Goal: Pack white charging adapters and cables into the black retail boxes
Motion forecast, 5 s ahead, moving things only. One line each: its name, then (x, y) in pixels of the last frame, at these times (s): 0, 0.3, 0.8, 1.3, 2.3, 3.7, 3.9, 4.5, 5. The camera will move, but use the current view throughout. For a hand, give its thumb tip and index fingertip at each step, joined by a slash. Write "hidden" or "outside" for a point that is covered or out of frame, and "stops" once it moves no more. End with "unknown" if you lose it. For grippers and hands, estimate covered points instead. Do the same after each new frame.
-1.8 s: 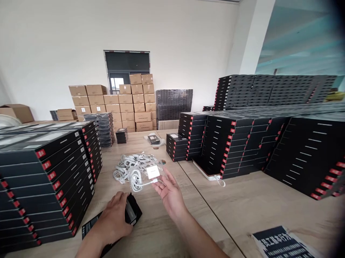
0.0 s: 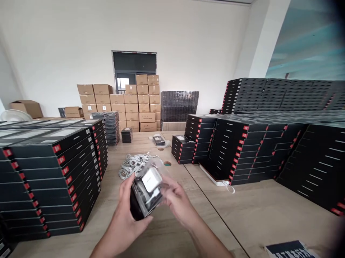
black retail box with window: (141, 200) (149, 212) (148, 204) (149, 208) (154, 206) outside outside stops
clear tray with white adapter and cable: (150, 183) (147, 211) (147, 205) (148, 209) (155, 196) outside outside stops
coiled white cable: hidden hidden hidden hidden hidden hidden hidden (140, 180) (144, 198)
left hand: (146, 213)/(135, 176) (148, 208)/(129, 176) (138, 197)/(140, 194) (136, 196)/(142, 192) (150, 224)/(138, 187) outside unknown
right hand: (160, 188)/(156, 180) (165, 180)/(158, 181) (158, 192)/(157, 192) (157, 191)/(154, 191) (168, 182)/(165, 179) unknown

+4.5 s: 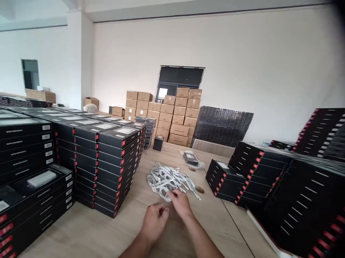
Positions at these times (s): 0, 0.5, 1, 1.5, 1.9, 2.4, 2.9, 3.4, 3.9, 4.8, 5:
coiled white cable: (169, 196) (175, 219) (189, 235) (180, 223) (179, 220) (177, 222) (181, 220) (184, 217) (184, 219) (177, 225) (176, 224)
left hand: (168, 208)/(168, 217) (181, 216)/(181, 222) (192, 235)/(189, 238) (183, 228)/(179, 232) (178, 229)/(181, 229) (180, 221)/(175, 225) (184, 221)/(180, 225) (186, 220)/(183, 222) (189, 228)/(183, 225) (174, 209)/(184, 230) (174, 208)/(185, 227)
right hand: (167, 188)/(169, 195) (179, 208)/(175, 209) (198, 203)/(191, 222) (187, 206)/(179, 208) (191, 204)/(182, 213) (182, 225)/(182, 238) (193, 205)/(192, 212) (207, 203)/(206, 209) (190, 208)/(191, 209) (189, 207)/(191, 214) (186, 208)/(188, 216)

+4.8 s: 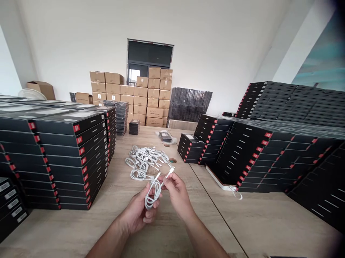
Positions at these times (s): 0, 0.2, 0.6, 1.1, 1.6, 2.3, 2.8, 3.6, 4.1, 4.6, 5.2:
coiled white cable: (154, 193) (153, 194) (152, 194) (151, 196) (153, 195) (160, 200) (146, 212) (158, 201) (155, 194) (154, 192) (155, 199)
left hand: (150, 182)/(160, 195) (150, 181)/(160, 193) (151, 184)/(156, 191) (153, 185)/(157, 190) (152, 183)/(157, 196) (158, 193)/(165, 200) (150, 184)/(157, 197) (157, 192)/(160, 197) (157, 193)/(158, 196) (154, 191)/(154, 194) (153, 193)/(157, 195)
right hand: (162, 176)/(164, 181) (160, 178)/(162, 184) (160, 183)/(156, 176) (156, 190)/(156, 195) (155, 187)/(155, 193) (162, 176)/(155, 187) (151, 188)/(140, 194) (157, 182)/(158, 196) (155, 192)/(153, 194) (157, 190)/(153, 187) (157, 192)/(154, 187)

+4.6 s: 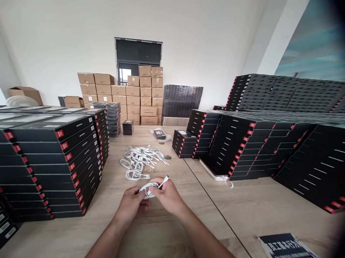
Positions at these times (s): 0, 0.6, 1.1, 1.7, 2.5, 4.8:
coiled white cable: (149, 190) (149, 197) (153, 201) (147, 213) (156, 201) hidden
left hand: (149, 189)/(149, 192) (147, 191)/(152, 192) (152, 193)/(159, 197) (149, 197)/(158, 208) (160, 198)/(160, 202) (145, 206)/(152, 188)
right hand: (151, 188)/(148, 185) (150, 190)/(148, 185) (154, 175)/(150, 187) (151, 184)/(136, 195) (161, 172)/(148, 190) (146, 207)/(143, 193)

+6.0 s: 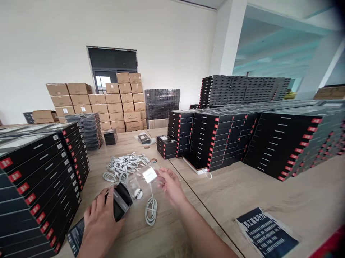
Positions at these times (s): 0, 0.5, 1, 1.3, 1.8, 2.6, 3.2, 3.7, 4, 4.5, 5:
coiled white cable: (151, 211) (151, 209) (144, 188) (138, 197) (135, 199) (149, 199) (134, 198) (133, 202) (131, 201) (129, 210) (126, 206)
black retail box with window: (100, 219) (88, 228) stops
clear tray with white adapter: (143, 182) (130, 204) (117, 186) (124, 192) (125, 193) (136, 197) (122, 192) (122, 196) (120, 196) (122, 199) (118, 197)
left hand: (117, 211)/(113, 185) (129, 201)/(129, 198) (120, 192)/(116, 187) (129, 197)/(126, 189) (129, 197)/(126, 190) (140, 202)/(138, 192) (128, 195)/(125, 187) (130, 196)/(125, 190) (129, 195)/(124, 189) (127, 199)/(128, 185) (121, 197)/(118, 181)
right hand: (159, 170)/(161, 170) (147, 181)/(152, 190) (146, 179)/(145, 175) (138, 189)/(137, 187) (134, 200)/(130, 186) (159, 168)/(152, 187) (143, 182)/(136, 180) (135, 192)/(133, 185) (134, 197)/(130, 187) (134, 199)/(128, 191) (136, 190)/(134, 188)

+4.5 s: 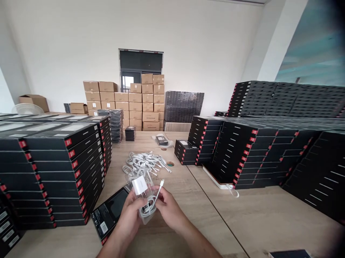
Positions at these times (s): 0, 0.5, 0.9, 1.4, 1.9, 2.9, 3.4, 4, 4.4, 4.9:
coiled white cable: (149, 206) (147, 203) (150, 207) (150, 207) (151, 207) (151, 212) (144, 212) (145, 212) (143, 210) (141, 212)
left hand: (149, 196)/(149, 183) (144, 193)/(141, 177) (150, 198)/(148, 181) (151, 198)/(147, 178) (152, 198)/(148, 178) (152, 203)/(150, 183) (144, 201)/(144, 181) (143, 201)/(142, 183) (138, 201)/(139, 178) (138, 204)/(142, 179)
right hand: (153, 198)/(148, 189) (157, 190)/(154, 187) (154, 191)/(157, 192) (153, 189)/(157, 191) (155, 186)/(155, 179) (156, 187)/(150, 181) (152, 203)/(146, 179) (155, 195)/(146, 181) (153, 191)/(148, 177) (148, 214)/(143, 189)

